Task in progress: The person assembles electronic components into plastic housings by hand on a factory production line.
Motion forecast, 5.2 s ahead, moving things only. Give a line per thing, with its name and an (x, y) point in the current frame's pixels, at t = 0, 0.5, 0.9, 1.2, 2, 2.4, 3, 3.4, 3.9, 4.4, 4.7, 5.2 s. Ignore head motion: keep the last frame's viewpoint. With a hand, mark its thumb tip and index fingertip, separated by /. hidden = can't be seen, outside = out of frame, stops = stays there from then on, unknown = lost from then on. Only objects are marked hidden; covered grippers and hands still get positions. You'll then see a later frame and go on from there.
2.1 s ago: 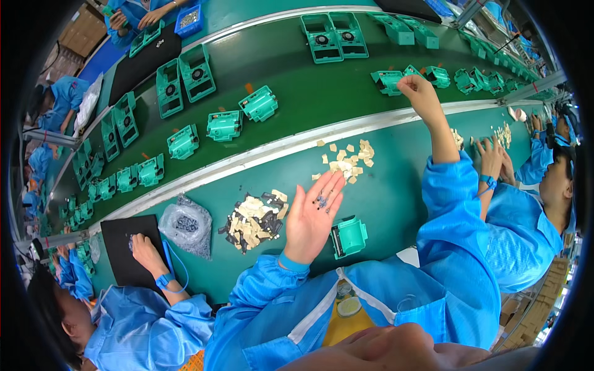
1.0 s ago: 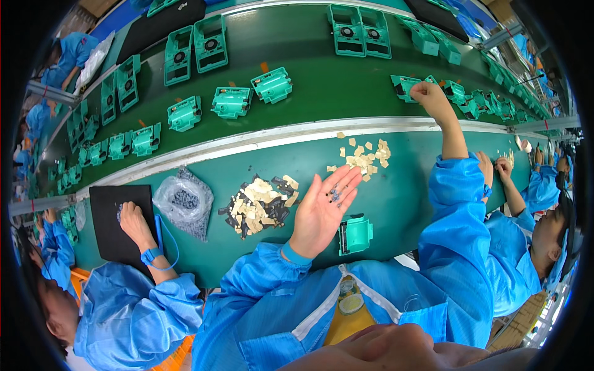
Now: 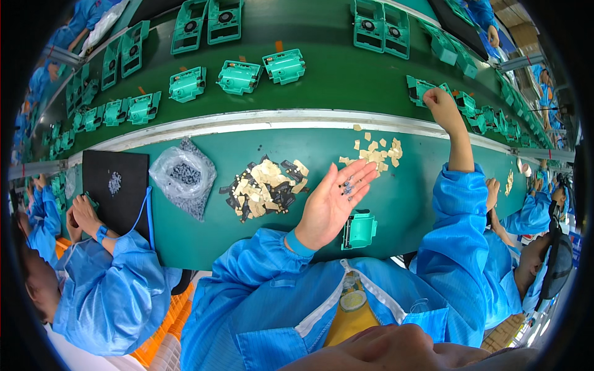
handful of small grey and black parts: (356, 188) (355, 188) (367, 187) (361, 187) (363, 194) (361, 190) (369, 185) hidden hidden hidden (357, 187) (359, 189)
right hand: (425, 98)/(426, 98) (426, 95)/(427, 97) (428, 93)/(428, 95) (425, 99)/(428, 100) (384, 189)/(386, 185) (379, 187)/(379, 185) (440, 89)/(439, 89) (432, 89)/(431, 89) (427, 88)/(424, 87) (420, 88)/(419, 88) (419, 88)/(419, 88) (370, 179)/(375, 176)

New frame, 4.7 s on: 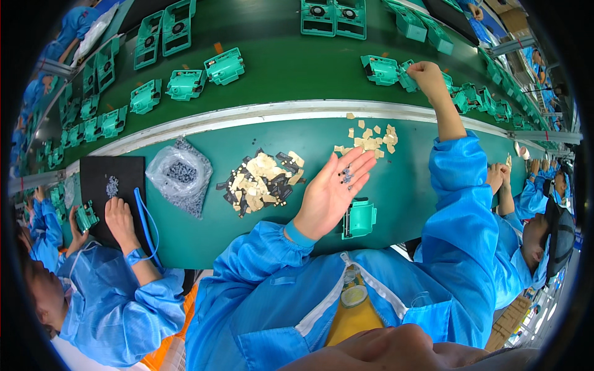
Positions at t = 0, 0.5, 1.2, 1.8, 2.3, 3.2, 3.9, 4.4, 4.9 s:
handful of small grey and black parts: (346, 175) (349, 177) (354, 178) (364, 170) (362, 170) (357, 171) hidden hidden (353, 176)
left hand: (331, 153)/(363, 149) (331, 152)/(365, 150) (340, 154)/(372, 154) (350, 144)/(380, 145) (347, 144)/(377, 144) (342, 145)/(374, 145) unknown
right hand: (408, 72)/(409, 72) (359, 166)/(365, 162) (369, 172)/(372, 168) (446, 75)/(445, 76) (441, 79)/(441, 80) (434, 78)/(435, 78) (428, 77)/(430, 77) (424, 74)/(424, 77) (419, 78)/(422, 78)

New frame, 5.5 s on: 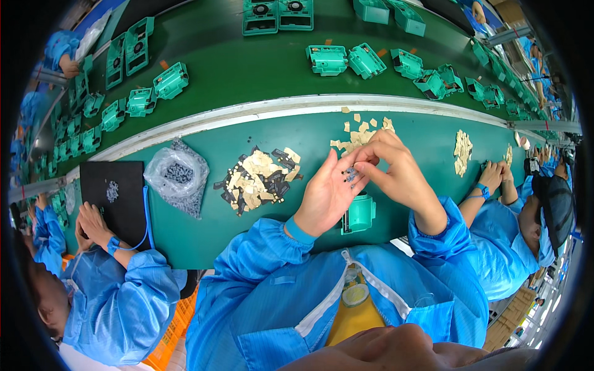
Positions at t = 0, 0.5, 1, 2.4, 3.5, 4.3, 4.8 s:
handful of small grey and black parts: (351, 174) (359, 177) (372, 176) hidden hidden hidden hidden
left hand: (330, 147)/(368, 147) (343, 149)/(377, 150) (358, 148)/(388, 150) unknown
right hand: (364, 167)/(366, 163) (368, 168)/(371, 165) (451, 101)/(449, 100) (440, 91)/(446, 98) (454, 131)/(451, 136) (464, 199)/(460, 202) (463, 204)/(459, 206)

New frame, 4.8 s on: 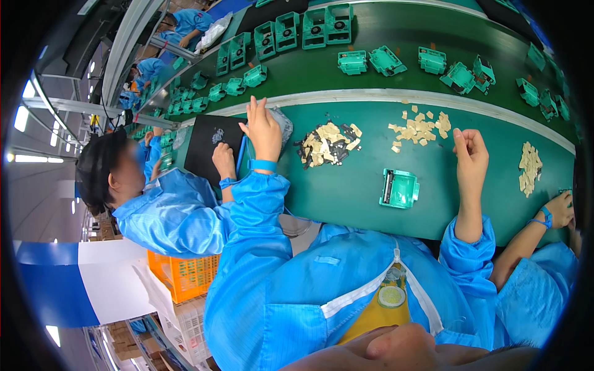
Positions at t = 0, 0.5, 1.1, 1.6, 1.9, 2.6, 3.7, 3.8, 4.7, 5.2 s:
small black adhesive tape piece: hidden hidden (354, 129) (416, 122) (443, 109) (425, 101) (425, 103) (425, 104) (442, 108) (472, 114)
left hand: (267, 116)/(266, 100) (316, 117)/(315, 111) (353, 129)/(345, 122) (409, 115)/(407, 111) (440, 117)/(441, 107) (420, 103)/(418, 96) (416, 108)/(417, 101) (417, 105)/(417, 97) (437, 114)/(438, 111) (467, 120)/(469, 116)
right hand: (457, 131)/(458, 138) (462, 132)/(462, 139) (465, 133)/(465, 140) (429, 119)/(422, 124) (446, 109)/(437, 112) (427, 106)/(423, 106) (431, 109)/(430, 108) (428, 110)/(429, 107) (446, 116)/(445, 111) (476, 121)/(476, 118)

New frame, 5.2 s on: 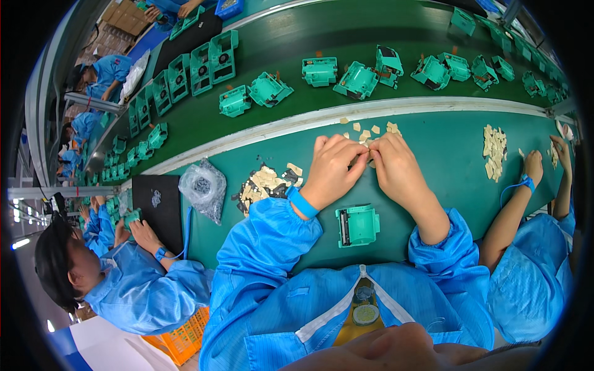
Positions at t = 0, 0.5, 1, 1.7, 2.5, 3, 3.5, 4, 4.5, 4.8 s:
green plastic housing with black roller: (357, 225) (357, 225) (357, 225) (357, 225) (308, 216) (318, 213) stops
green plastic housing with black roller: (389, 65) (389, 65) (389, 65) (389, 65) (389, 210) (391, 207) (382, 215) stops
small black adhesive tape piece: (369, 147) (361, 146) hidden hidden hidden (406, 237) (390, 238) (392, 235) (396, 231) (398, 229)
left hand: (363, 156)/(364, 152) (357, 156)/(357, 152) (355, 152)/(352, 146) (355, 245)/(366, 213) (339, 262)/(335, 237) (378, 246)/(385, 208) (376, 242)/(373, 206) (376, 239)/(376, 206) (377, 236)/(377, 207) (379, 233)/(379, 206)
right hand: (376, 155)/(375, 151) (369, 152)/(367, 149) (378, 139)/(379, 137) (376, 109)/(382, 99) (370, 237)/(350, 203) (412, 234)/(414, 234) (395, 238)/(400, 236) (394, 236)/(401, 234) stops

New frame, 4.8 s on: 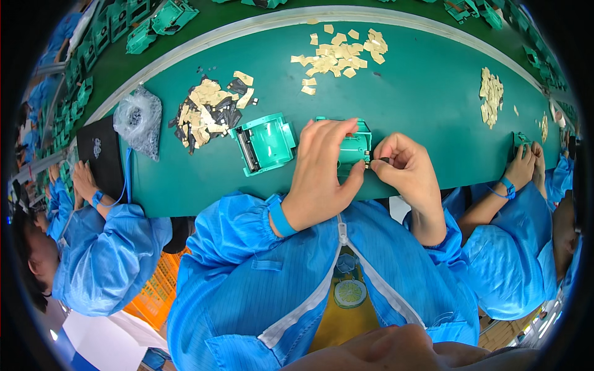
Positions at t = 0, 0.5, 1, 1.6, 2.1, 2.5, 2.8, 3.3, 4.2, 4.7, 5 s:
green plastic housing with black roller: (346, 144) (347, 144) (347, 144) (350, 143) (360, 155) (371, 156) (371, 154) (367, 156) (366, 153) (276, 136) outside
small black adhesive tape piece: (381, 160) (384, 159) (385, 157) (394, 152) (405, 180) (405, 182) (406, 184) (400, 186) hidden hidden hidden
left hand: (354, 165)/(356, 121) (356, 161)/(359, 119) (358, 163)/(362, 117) (373, 163)/(379, 111) (393, 188)/(390, 129) (390, 195)/(395, 148) (389, 191)/(395, 147) (379, 193)/(391, 150) (385, 204)/(382, 142) (269, 237)/(178, 221) (172, 232)/(127, 215)
right hand: (372, 164)/(383, 163) (374, 165)/(384, 161) (375, 163)/(385, 160) (390, 159)/(396, 158) (413, 180)/(410, 176) (412, 187)/(413, 184) (416, 185)/(416, 182) (411, 190)/(414, 188) (412, 173)/(423, 150) (268, 206)/(290, 140) outside

